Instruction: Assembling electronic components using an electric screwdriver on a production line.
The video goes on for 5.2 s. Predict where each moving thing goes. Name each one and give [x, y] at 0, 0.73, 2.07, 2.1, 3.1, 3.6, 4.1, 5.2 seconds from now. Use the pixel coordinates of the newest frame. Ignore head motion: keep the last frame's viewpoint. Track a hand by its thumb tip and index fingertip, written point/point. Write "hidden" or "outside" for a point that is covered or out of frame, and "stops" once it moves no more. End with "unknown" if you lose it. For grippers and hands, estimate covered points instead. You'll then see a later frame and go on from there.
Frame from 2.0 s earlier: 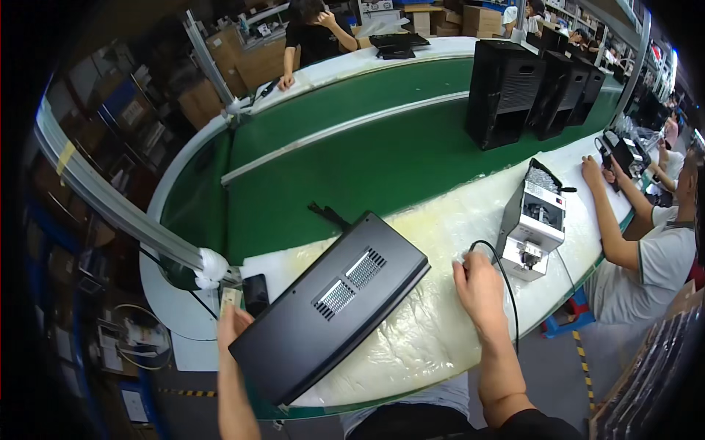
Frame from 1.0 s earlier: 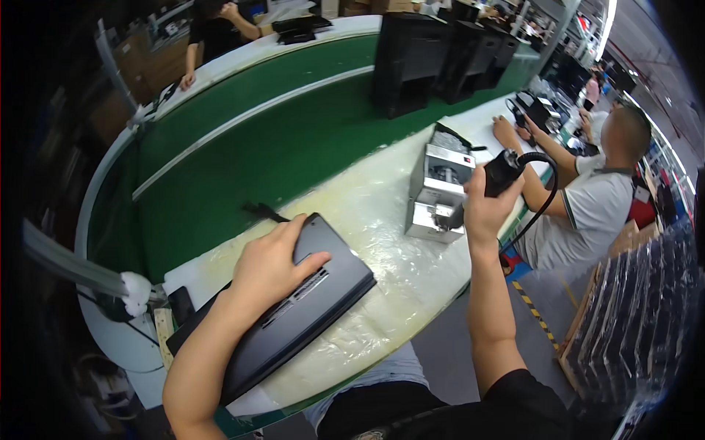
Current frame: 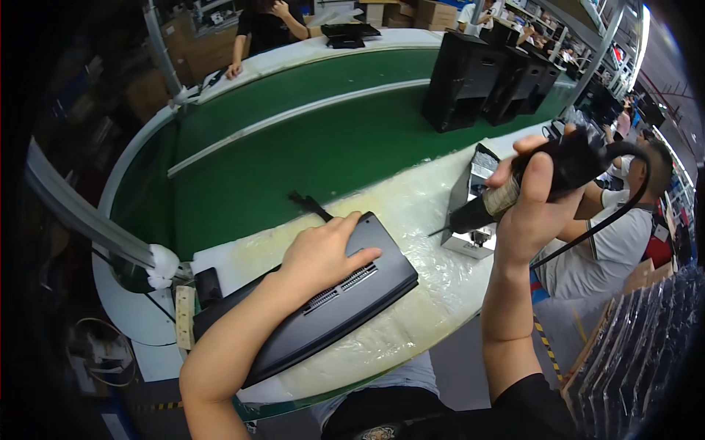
black vented appliance housing: [314, 299] [309, 300] [313, 302] [312, 302] [295, 319] [293, 319] [297, 318] [299, 309]
black corded electric screwdriver: [523, 187] [420, 116] [532, 216] [530, 218] [215, 230] [210, 268] [202, 210] [276, 173]
left hand: [378, 254]/[358, 215] [381, 256]/[354, 219] [266, 299]/[253, 276] [260, 302]/[247, 281] [278, 308]/[258, 283] [278, 311]/[261, 288] [279, 306]/[254, 282] [253, 301]/[238, 281]
right hand: [542, 154]/[562, 121] [388, 99]/[413, 84] [538, 182]/[549, 173] [550, 177]/[557, 167] [182, 229]/[217, 86] [162, 284]/[220, 83] [174, 210]/[199, 83] [215, 171]/[246, 82]

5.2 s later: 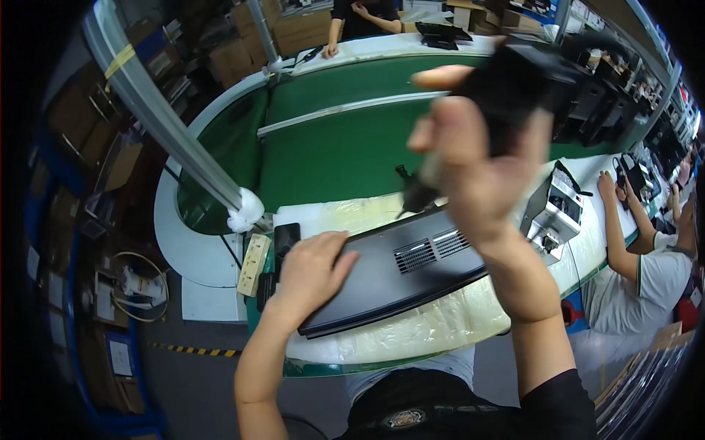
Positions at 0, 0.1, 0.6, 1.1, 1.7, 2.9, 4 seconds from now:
black vented appliance housing: [392, 269] [399, 266] [391, 257] [483, 218] [482, 205] [488, 204] [433, 202]
black corded electric screwdriver: [479, 126] [576, 175] [599, 226] [595, 211] [673, 113] [587, 23] [589, 211]
left hand: [350, 254]/[339, 233] [317, 244]/[309, 235] [259, 226]/[284, 228] [533, 155]/[502, 125] [538, 161]/[503, 129] [548, 165]/[504, 147] [354, 164]/[387, 167]
right hand: [432, 111]/[464, 61] [597, 145]/[608, 99] [599, 208]/[614, 209] [588, 194]/[606, 192] unknown

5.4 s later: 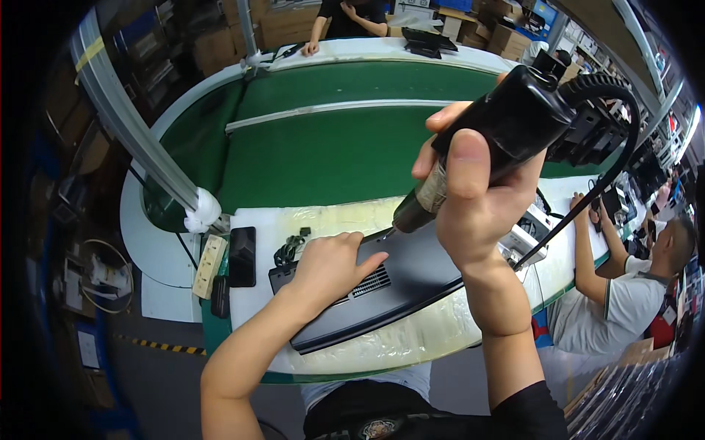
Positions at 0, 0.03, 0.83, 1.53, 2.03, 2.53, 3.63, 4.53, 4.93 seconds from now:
black vented appliance housing: [374, 284] [374, 284] [370, 291] [378, 276] [406, 267] [404, 273] [380, 293] [401, 271] [403, 268]
black corded electric screwdriver: [479, 148] [473, 147] [428, 142] [591, 242] [562, 256] [552, 264] [318, 216] [563, 240] [562, 251]
left hand: [380, 259]/[356, 245] [381, 260]/[357, 245] [384, 263]/[357, 251] [267, 266]/[263, 251] [308, 282]/[308, 264] [318, 290]/[315, 270] [333, 291]/[324, 274] [319, 291]/[315, 273] [307, 289]/[310, 270]
right hand: [476, 139]/[507, 74] [464, 137]/[498, 73] [395, 144]/[430, 85] [605, 217]/[610, 213] [570, 241]/[579, 242] [571, 243]/[583, 225] [266, 242]/[368, 99] [616, 234]/[622, 169] [570, 235]/[580, 235]

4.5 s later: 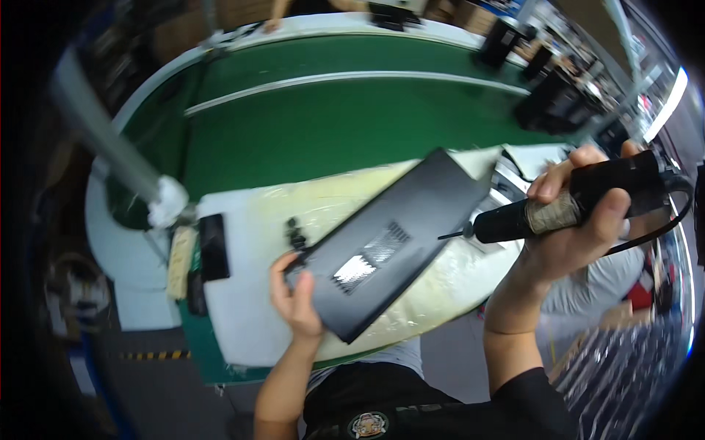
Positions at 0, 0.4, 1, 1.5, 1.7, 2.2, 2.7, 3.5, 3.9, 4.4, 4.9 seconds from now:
black vented appliance housing: [388, 244] [395, 240] [387, 248] [374, 274] [369, 273] [372, 269] [389, 245] [416, 114] [390, 76] [398, 75] [398, 75]
black corded electric screwdriver: [567, 201] [545, 216] [554, 221] [362, 205] [296, 216] [238, 208] [531, 243] [449, 286] [446, 284] [447, 278] [459, 264]
left hand: [303, 275]/[296, 255] [291, 274]/[290, 253] [316, 274]/[306, 253] [323, 272]/[311, 254] [323, 271]/[310, 256] [325, 270]/[312, 252] [280, 270]/[302, 261] [365, 144]/[384, 134] [365, 43]/[361, 46] [344, 215]/[352, 214] [346, 216]/[354, 216]
right hand: [623, 195]/[619, 136] [555, 200]/[564, 201] [651, 247]/[628, 124] [311, 259]/[368, 17] [184, 297]/[311, 52] [201, 252]/[254, 69] [578, 227]/[552, 176] [459, 266]/[438, 256] [455, 264]/[433, 255] [440, 259]/[437, 256] [431, 238]/[450, 218]

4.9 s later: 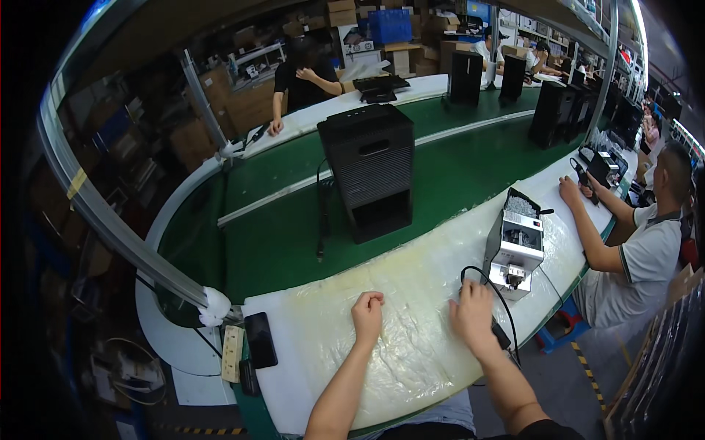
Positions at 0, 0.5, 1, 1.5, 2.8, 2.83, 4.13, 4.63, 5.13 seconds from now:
left hand: [374, 299]/[381, 297] [361, 295]/[368, 293] stops
right hand: [454, 302]/[468, 279] [363, 284]/[359, 283] stops

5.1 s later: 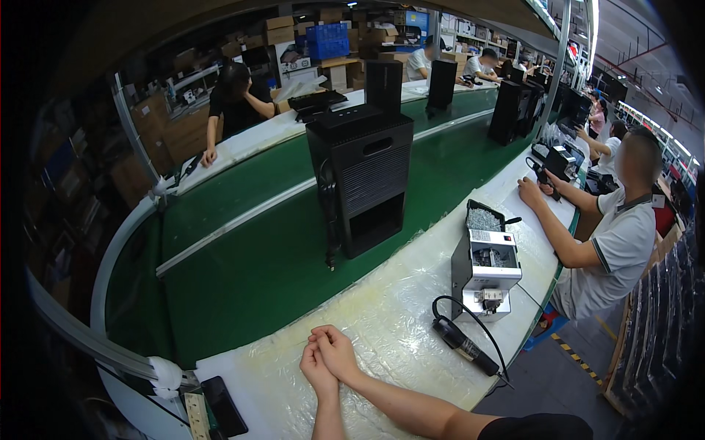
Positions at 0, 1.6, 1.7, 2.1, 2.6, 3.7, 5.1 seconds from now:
left hand: [318, 344]/[325, 343] [318, 344]/[326, 344] [318, 344]/[326, 344] [318, 344]/[326, 345] [318, 344]/[326, 344] [239, 368]/[243, 338] [260, 372]/[271, 364]

